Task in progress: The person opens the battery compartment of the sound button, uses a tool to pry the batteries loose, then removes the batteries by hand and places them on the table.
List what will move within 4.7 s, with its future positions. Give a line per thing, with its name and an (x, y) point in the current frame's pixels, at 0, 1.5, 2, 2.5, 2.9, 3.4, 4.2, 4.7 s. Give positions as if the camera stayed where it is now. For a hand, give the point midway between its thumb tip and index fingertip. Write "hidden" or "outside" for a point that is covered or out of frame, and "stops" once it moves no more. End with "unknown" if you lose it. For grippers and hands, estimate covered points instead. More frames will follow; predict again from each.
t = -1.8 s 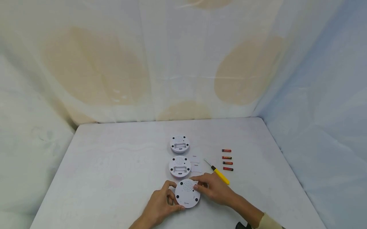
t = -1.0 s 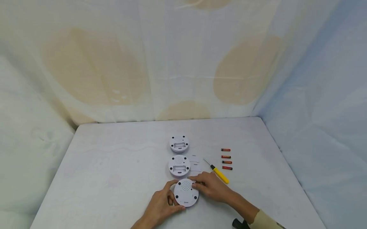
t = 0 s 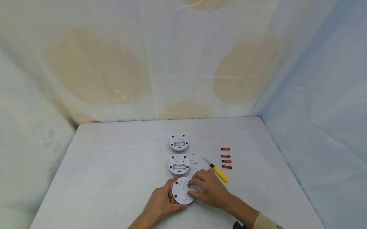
white battery cover: (184, 197) (183, 198) (183, 197) (183, 196) (183, 196) (184, 196) (184, 195) (187, 190)
right hand: (191, 191) (188, 200) (188, 200) (188, 200) (188, 200) (188, 199) (192, 197) (193, 193)

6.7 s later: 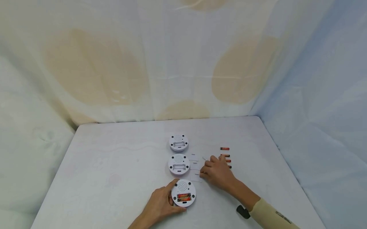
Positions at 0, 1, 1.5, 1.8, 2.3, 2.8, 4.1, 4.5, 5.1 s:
yellow-handled screwdriver: hidden (216, 170) (215, 171) (216, 169) (209, 181) stops
right hand: (204, 174) (221, 174) (222, 177) (223, 175) (216, 182) (214, 186) (210, 184) (214, 184) (214, 182)

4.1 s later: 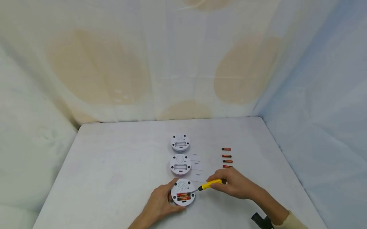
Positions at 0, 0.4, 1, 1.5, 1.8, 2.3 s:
yellow-handled screwdriver: (208, 185) (209, 185) (209, 184) (206, 183) (205, 182) (201, 181)
right hand: (211, 185) (215, 185) (215, 183) (211, 183) (209, 182) (202, 181)

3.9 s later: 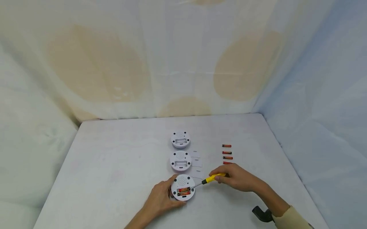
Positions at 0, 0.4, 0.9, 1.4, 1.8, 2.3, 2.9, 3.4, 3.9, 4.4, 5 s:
yellow-handled screwdriver: (210, 179) (207, 181) (203, 181) (205, 182) (206, 183) (209, 181) (206, 182) (202, 181) (203, 180) (206, 183) (208, 181)
right hand: (214, 178) (210, 182) (204, 184) (206, 184) (209, 185) (214, 182) (209, 184) (204, 183) (204, 184) (209, 184) (211, 181)

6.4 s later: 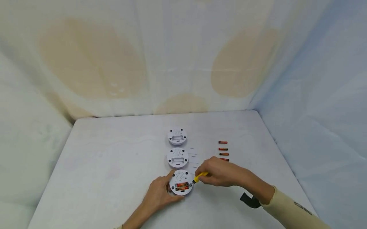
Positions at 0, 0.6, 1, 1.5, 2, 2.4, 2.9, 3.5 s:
right hand: (201, 179) (208, 179) (208, 178) (204, 178) (202, 180) (203, 181) (203, 182) (208, 181)

